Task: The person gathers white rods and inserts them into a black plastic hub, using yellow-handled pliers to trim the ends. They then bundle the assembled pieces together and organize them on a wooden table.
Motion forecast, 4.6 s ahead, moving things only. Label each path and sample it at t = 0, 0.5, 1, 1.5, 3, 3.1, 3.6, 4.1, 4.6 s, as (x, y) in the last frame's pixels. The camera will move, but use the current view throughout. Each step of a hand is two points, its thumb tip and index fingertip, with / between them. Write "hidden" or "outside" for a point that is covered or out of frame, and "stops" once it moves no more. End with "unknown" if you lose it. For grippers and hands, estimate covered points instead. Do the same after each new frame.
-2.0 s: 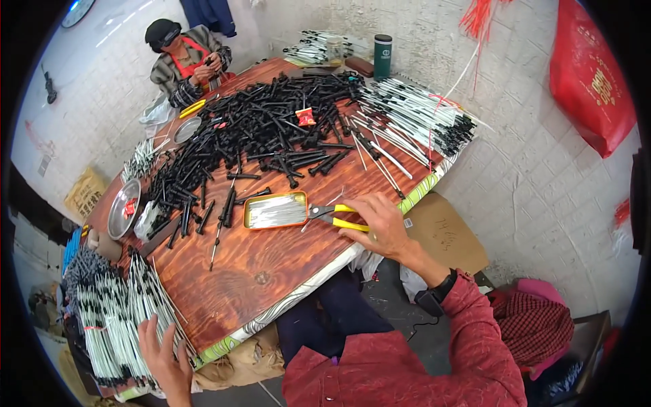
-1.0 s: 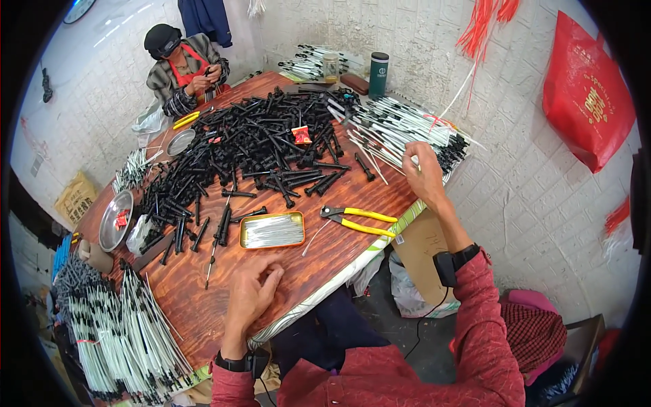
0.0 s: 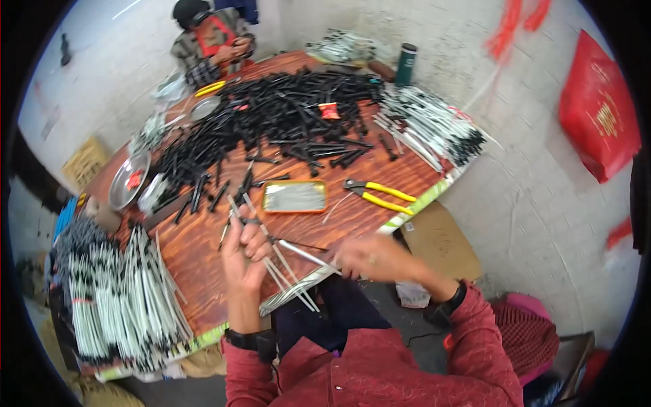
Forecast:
small bunch of white hinged rods: (280, 259) (293, 255) (292, 257) (298, 260) (289, 265) (286, 263) (292, 252) stops
white hinged rod with black joints: hidden (414, 137) (404, 148) (326, 230) hidden hidden hidden hidden hidden
left hand: (232, 218)/(241, 213) (256, 214)/(266, 212) (257, 217)/(267, 214) (263, 226)/(272, 220) (249, 229)/(255, 218) (244, 228)/(252, 219) (254, 213)/(263, 206) (260, 215)/(269, 208) (262, 217)/(269, 212)
right hand: (343, 263)/(346, 265) (438, 153)/(442, 150) (431, 166)/(430, 174) (354, 239)/(354, 251) (328, 277)/(337, 280) (337, 233)/(341, 222) (315, 201)/(322, 173) (426, 157)/(428, 148) (449, 131)/(450, 127)

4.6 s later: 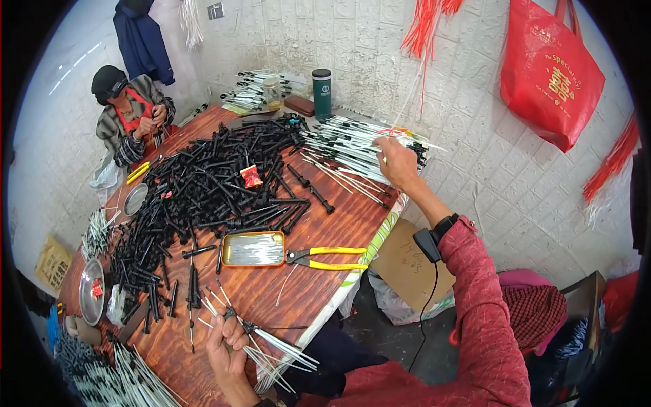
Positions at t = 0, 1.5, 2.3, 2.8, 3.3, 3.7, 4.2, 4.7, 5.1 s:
small bunch of white hinged rods: (260, 344) (261, 344) (263, 343) (262, 345) (255, 316) (261, 307) (267, 297) (283, 310) (266, 322)
large pile of white rods with black tips: (361, 148) (355, 152) (357, 159) (356, 156) (337, 168) (322, 179) (321, 178) (318, 184) (305, 185)
left hand: (215, 317)/(220, 310) (220, 323)/(224, 317) (223, 324)/(230, 318) (230, 323)/(234, 318) (238, 302)/(243, 296) (238, 292)/(246, 283) (240, 283)/(248, 276) (243, 291)/(250, 280) (229, 300)/(232, 287)
right hand: (378, 155)/(378, 151) (354, 170)/(369, 132) (367, 130)/(380, 136) (370, 139)/(383, 138) (342, 164)/(355, 137) (326, 175)/(341, 145) (335, 171)/(338, 142) (334, 174)/(335, 144) (343, 181)/(343, 160)

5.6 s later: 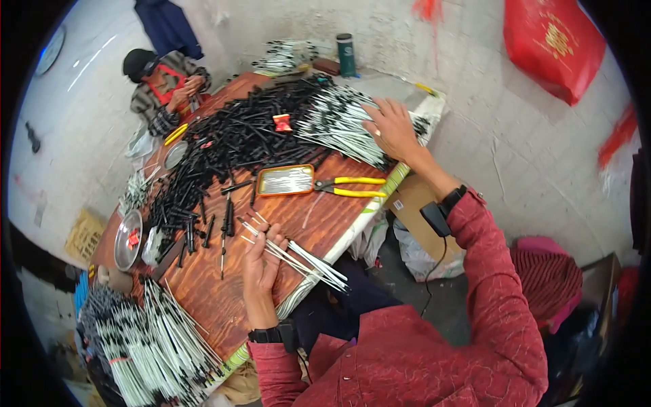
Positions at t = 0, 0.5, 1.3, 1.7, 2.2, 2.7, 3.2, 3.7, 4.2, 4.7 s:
small bunch of white hinged rods: (293, 254) (292, 253) (293, 250) (294, 249) (295, 249) (295, 250) (293, 249) (293, 249) (248, 251) (240, 258)
white hinged rod with black joints: hidden hidden (347, 127) (353, 123) (339, 134) (341, 137) (338, 135) (306, 174) (256, 233) hidden
left hand: (261, 233)/(267, 223) (249, 227)/(256, 216) (260, 229)/(265, 220) (260, 230)/(266, 221) (260, 229)/(266, 221) (261, 229)/(267, 221) (261, 230)/(266, 222) (258, 228)/(264, 219) (209, 247)/(206, 232) (198, 259)/(196, 249)
right hand: (365, 128)/(364, 110) (362, 151)/(369, 144) (373, 131)/(380, 126) (376, 123)/(381, 118) (369, 139)/(376, 134) (368, 134)/(377, 132) (371, 134)/(375, 141) (352, 175)/(353, 178) (296, 228)/(295, 222) (289, 256)/(291, 257)

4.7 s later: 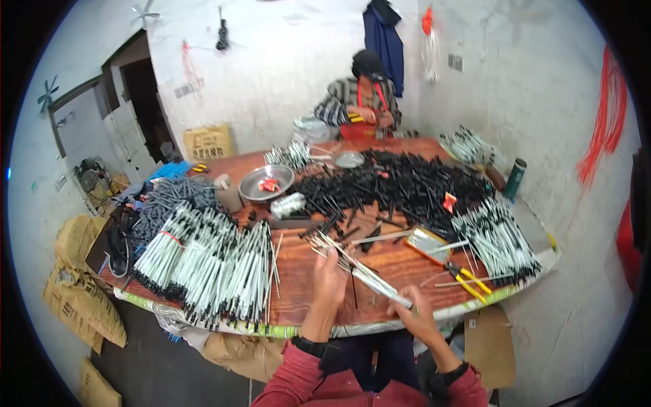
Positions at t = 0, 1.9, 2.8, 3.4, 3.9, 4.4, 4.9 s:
small bunch of white hinged rods: (361, 273) (369, 296) (364, 301) (365, 300) (354, 295) (352, 299) (362, 300)
white hinged rod with black joints: hidden hidden hidden (493, 202) (403, 272) (387, 290) (390, 296)
left hand: (328, 248)/(332, 240) (347, 258)/(354, 252) (357, 263)/(360, 260) (354, 267)/(360, 265) (341, 262)/(350, 254) (337, 266)/(346, 257) (354, 267)/(360, 254)
right hand: (397, 298)/(396, 300) (392, 323)/(395, 310) (511, 235)/(511, 235) (503, 224)/(506, 225) (424, 298)/(430, 298) (409, 317)/(413, 319) (408, 321)/(409, 324)

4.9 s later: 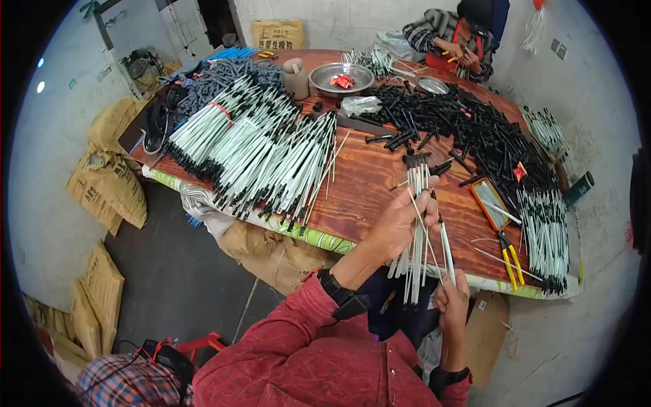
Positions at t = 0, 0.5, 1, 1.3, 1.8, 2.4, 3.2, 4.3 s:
small bunch of white hinged rods: (417, 232) (414, 231) (426, 251) (420, 243) (422, 240) (417, 243) (425, 226) (417, 232)
white hinged rod with black joints: (444, 239) (427, 248) hidden hidden hidden hidden hidden hidden
white hinged rod with black joints: hidden hidden hidden (510, 263) (567, 234) (505, 210) (450, 232) hidden
left hand: (424, 192)/(432, 181) (420, 192)/(430, 190) (439, 220)/(447, 221) (421, 205)/(432, 198) (425, 204)/(433, 200) (427, 201)/(431, 198) (424, 188)/(436, 182) (417, 200)/(421, 193)
right hand: (446, 274)/(445, 277) (429, 282)/(420, 285) (437, 286)/(440, 278) (535, 281)/(540, 272) (559, 266)/(554, 267) (504, 284)/(497, 282) (448, 290)/(445, 295) (558, 264)/(561, 264)

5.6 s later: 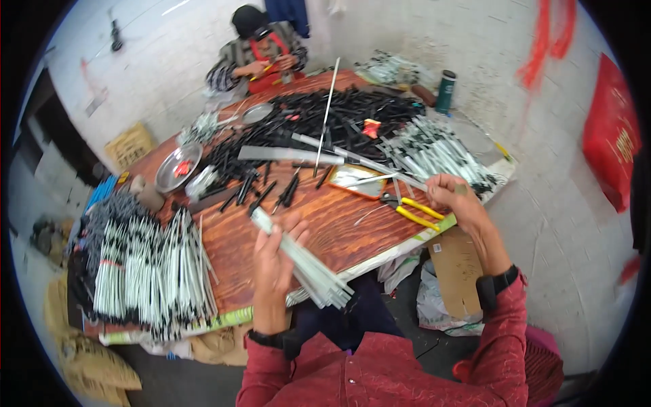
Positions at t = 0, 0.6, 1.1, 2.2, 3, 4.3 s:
small bunch of white hinged rods: (301, 259) (290, 259) (285, 258) (282, 258) (292, 273) (292, 263)
white hinged rod with black joints: (356, 159) (368, 157) (328, 226) (315, 239) (319, 280) hidden
left hand: (276, 228)/(277, 221) (253, 231)/(258, 224) (259, 229)/(265, 219) (266, 227)/(271, 221) (269, 262)/(282, 241) (296, 248)/(306, 227)
right hand: (431, 192)/(427, 190) (390, 241)/(389, 237) (386, 236)/(385, 229) (367, 280)/(369, 272) (351, 317)/(347, 314) (312, 226)/(306, 215)

